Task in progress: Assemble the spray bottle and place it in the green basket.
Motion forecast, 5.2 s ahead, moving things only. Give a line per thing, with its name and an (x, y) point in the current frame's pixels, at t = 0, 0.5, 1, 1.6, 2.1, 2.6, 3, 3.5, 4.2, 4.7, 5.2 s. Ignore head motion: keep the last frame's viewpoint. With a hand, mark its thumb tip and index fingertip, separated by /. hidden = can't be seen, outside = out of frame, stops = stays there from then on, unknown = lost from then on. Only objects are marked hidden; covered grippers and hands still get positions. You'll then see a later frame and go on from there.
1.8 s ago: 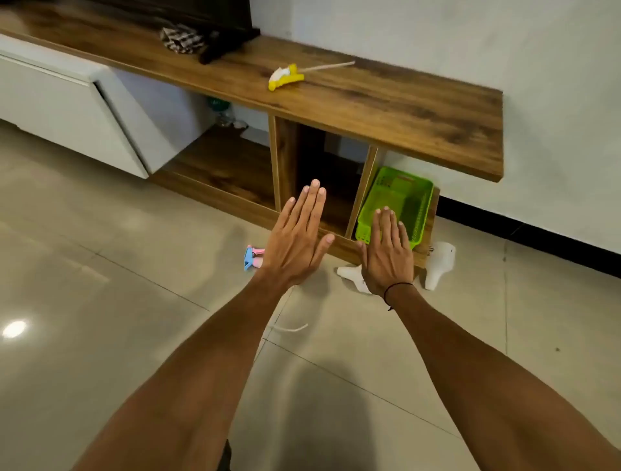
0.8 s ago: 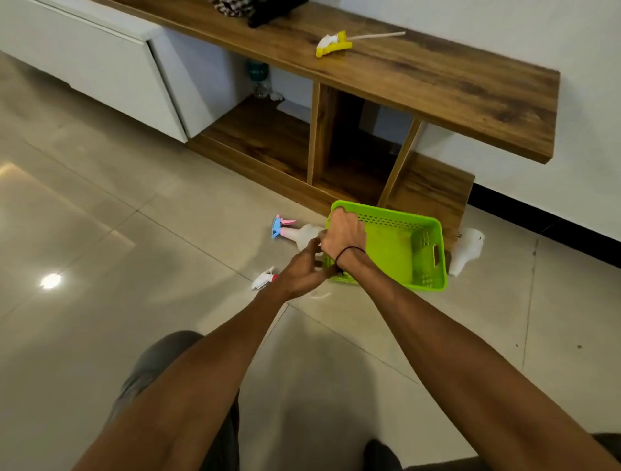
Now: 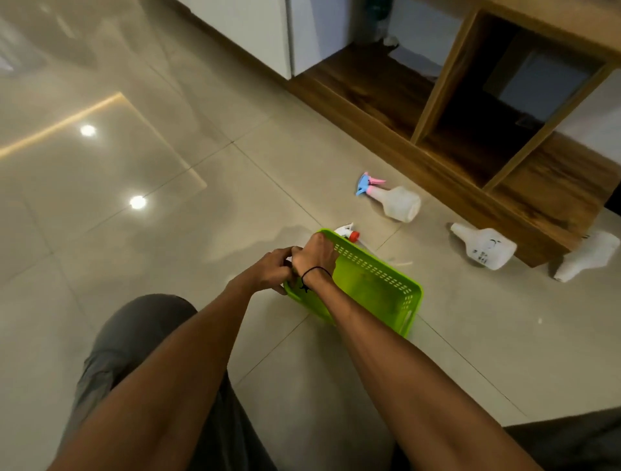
green plastic basket: (361, 286) (344, 290) (340, 294) (348, 295) stops
white spray head with red collar: (346, 232) (346, 232) (347, 231) (347, 230) (372, 230) (402, 211) (398, 208) (379, 195) (381, 188) (379, 191) (389, 202)
white plastic bottle: (486, 246) (486, 246) (486, 246) (486, 246) (486, 246) (486, 246) (480, 244) (475, 256) (460, 250) (458, 250) (437, 237)
left hand: (286, 278)/(303, 261) (279, 285)/(288, 268) (311, 254)/(310, 237) (332, 240)/(336, 228) (374, 242)/(379, 223) (412, 224)/(411, 222) (407, 219)/(406, 218) (390, 202)/(388, 206) (392, 193)/(391, 197) (391, 196)/(389, 202) (400, 213)/(397, 212)
right hand: (296, 249)/(305, 250) (286, 255)/(296, 256) (340, 230)/(347, 224) (360, 228)/(364, 223) (383, 233)/(387, 237) (416, 217)/(414, 216) (470, 265)/(484, 234) (463, 281)/(479, 248) (448, 274)/(462, 238) (448, 274)/(461, 239) (437, 261)/(437, 224)

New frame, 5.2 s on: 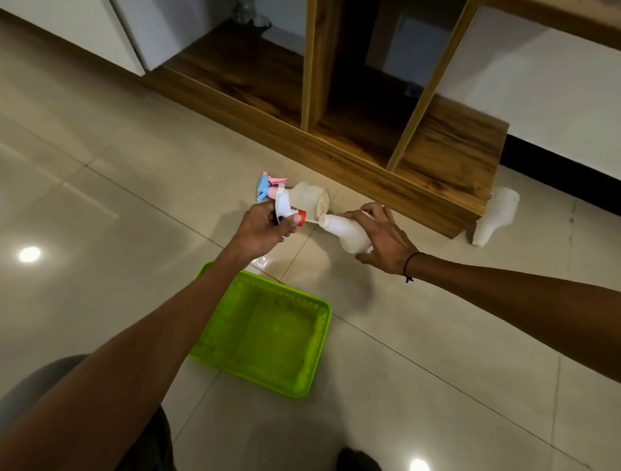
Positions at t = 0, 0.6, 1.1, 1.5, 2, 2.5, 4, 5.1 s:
white spray head with red collar: (285, 206) (274, 214) (275, 214) (275, 208) (273, 206) (263, 204) (270, 210) (267, 196)
white plastic bottle: (349, 233) (329, 231) (340, 237) (341, 231) (342, 225) (329, 228) (335, 218) (327, 220)
left hand: (300, 216)/(298, 215) (293, 219)/(292, 227) (289, 232)/(294, 218) (289, 219)/(296, 214) (289, 216)/(293, 199) (280, 212)/(281, 201) (281, 210)/(290, 205) (273, 202)/(281, 197)
right hand: (357, 260)/(348, 218) (341, 253)/(334, 208) (342, 245)/(333, 224) (345, 210)/(346, 219) (375, 186)/(333, 234) (334, 244)/(345, 208) (332, 228)/(350, 203) (356, 194)/(336, 242)

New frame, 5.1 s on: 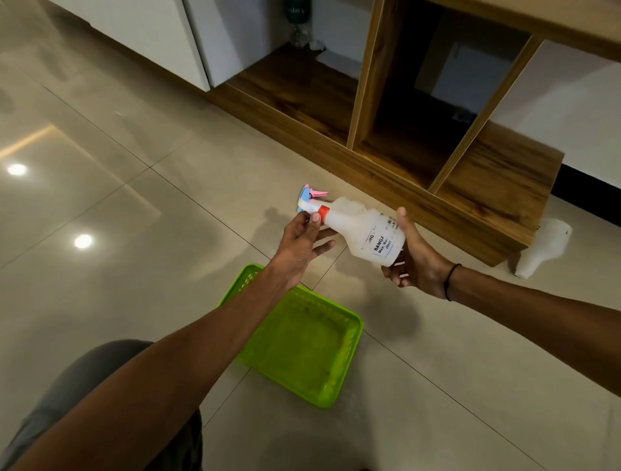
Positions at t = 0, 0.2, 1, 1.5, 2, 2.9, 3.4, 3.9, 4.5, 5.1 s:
white spray head with red collar: (311, 208) (305, 206) (300, 196) (294, 196) (292, 195) (276, 190) (233, 217) (240, 275) stops
white plastic bottle: (370, 235) (361, 235) (358, 230) (358, 228) (357, 227) (310, 251) (264, 277) (254, 296) stops
left hand: (316, 214)/(324, 209) (313, 210)/(319, 210) (308, 206)/(316, 205) (308, 204)/(311, 199) (306, 206)/(310, 201) (287, 206)/(297, 202) (246, 230)/(258, 226) (237, 286)/(245, 267) (226, 247)/(243, 235) (254, 222)/(264, 220)
right hand: (399, 212)/(373, 258) (373, 225)/(379, 219) (365, 223)/(358, 242) (366, 224)/(373, 216) (356, 236)/(372, 220) (300, 273)/(312, 241) (253, 301)/(271, 259) (259, 318)/(261, 260) (282, 311)/(277, 249) (327, 232)/(324, 199)

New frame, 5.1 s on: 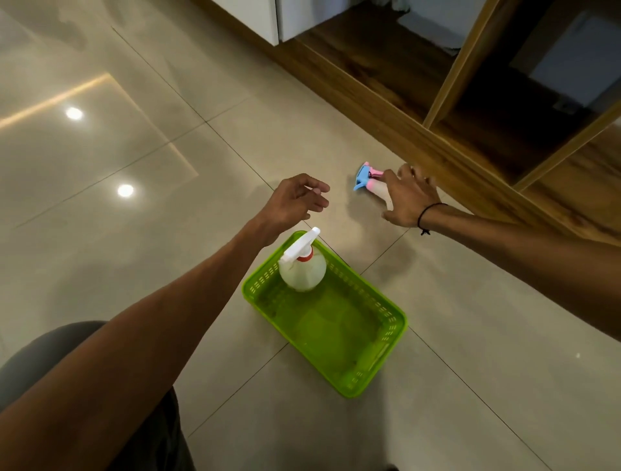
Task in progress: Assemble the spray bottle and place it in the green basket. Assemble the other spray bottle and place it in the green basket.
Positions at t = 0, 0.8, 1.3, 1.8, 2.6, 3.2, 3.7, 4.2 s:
spray bottle with blue and pink head: (393, 193) (379, 228) (351, 272) (325, 297) (306, 314) (307, 302) stops
left hand: (315, 193)/(325, 193) (359, 168)/(360, 163) (380, 200)/(371, 206) (354, 249)/(356, 245) (341, 291)/(335, 263) (412, 252)/(411, 253) (520, 266)/(517, 269) (583, 309)/(577, 308)
right hand: (386, 217)/(389, 180) (359, 255)/(386, 211) (334, 314)/(361, 238) (314, 334)/(334, 266) (326, 332)/(322, 288) (389, 292)/(391, 292) (507, 304)/(512, 302) (574, 317)/(574, 308)

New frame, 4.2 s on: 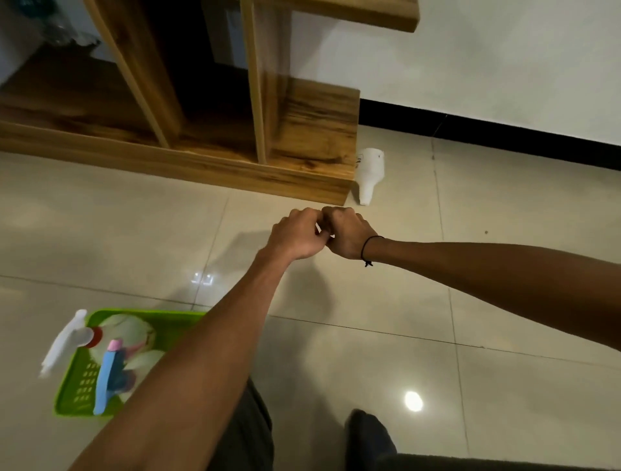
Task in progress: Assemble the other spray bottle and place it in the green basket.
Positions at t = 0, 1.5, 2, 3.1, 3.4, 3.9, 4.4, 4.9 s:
white plastic bottle: (369, 173) (373, 172) (348, 191) (70, 32) outside outside outside outside
left hand: (327, 230)/(328, 230) (355, 176)/(354, 160) (364, 210)/(359, 165) (111, 32)/outside outside outside outside outside
right hand: (329, 236)/(327, 230) (379, 178)/(389, 168) (341, 163)/(357, 168) outside outside outside outside outside

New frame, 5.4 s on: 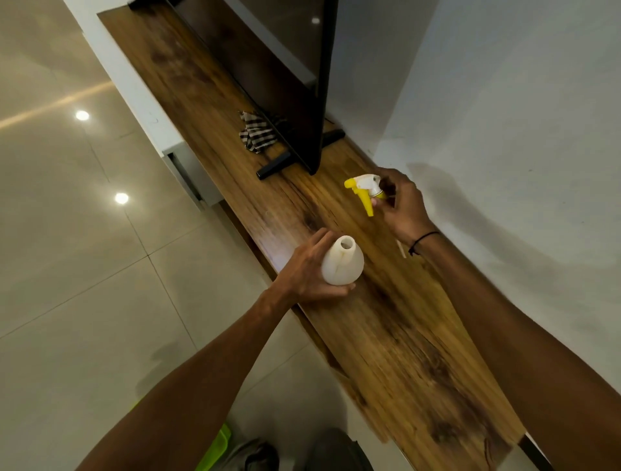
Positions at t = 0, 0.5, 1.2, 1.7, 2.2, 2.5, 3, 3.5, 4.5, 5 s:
white plastic bottle: (343, 263) (347, 260) (349, 259) (349, 259) (350, 264) (353, 266) (355, 266) (360, 265) (359, 248) (321, 273)
yellow and white spray head: (366, 189) (406, 152) (370, 207) (369, 234) (375, 240) (361, 246) (362, 246) (376, 226) (423, 217) (379, 233)
left hand: (354, 286)/(343, 242) (360, 284)/(351, 237) (362, 284)/(353, 234) (362, 283)/(357, 222) (353, 289)/(358, 234) (362, 290)/(363, 234) (354, 291)/(355, 235) (348, 288)/(353, 233) (355, 279)/(354, 226) (337, 300)/(306, 251)
right hand: (372, 202)/(376, 175) (395, 169)/(418, 136) (363, 220)/(383, 185) (367, 241)/(365, 210) (365, 247)/(353, 214) (356, 250)/(349, 215) (355, 254)/(363, 233) (356, 251)/(395, 241) (402, 230)/(402, 220) (353, 249)/(354, 239)

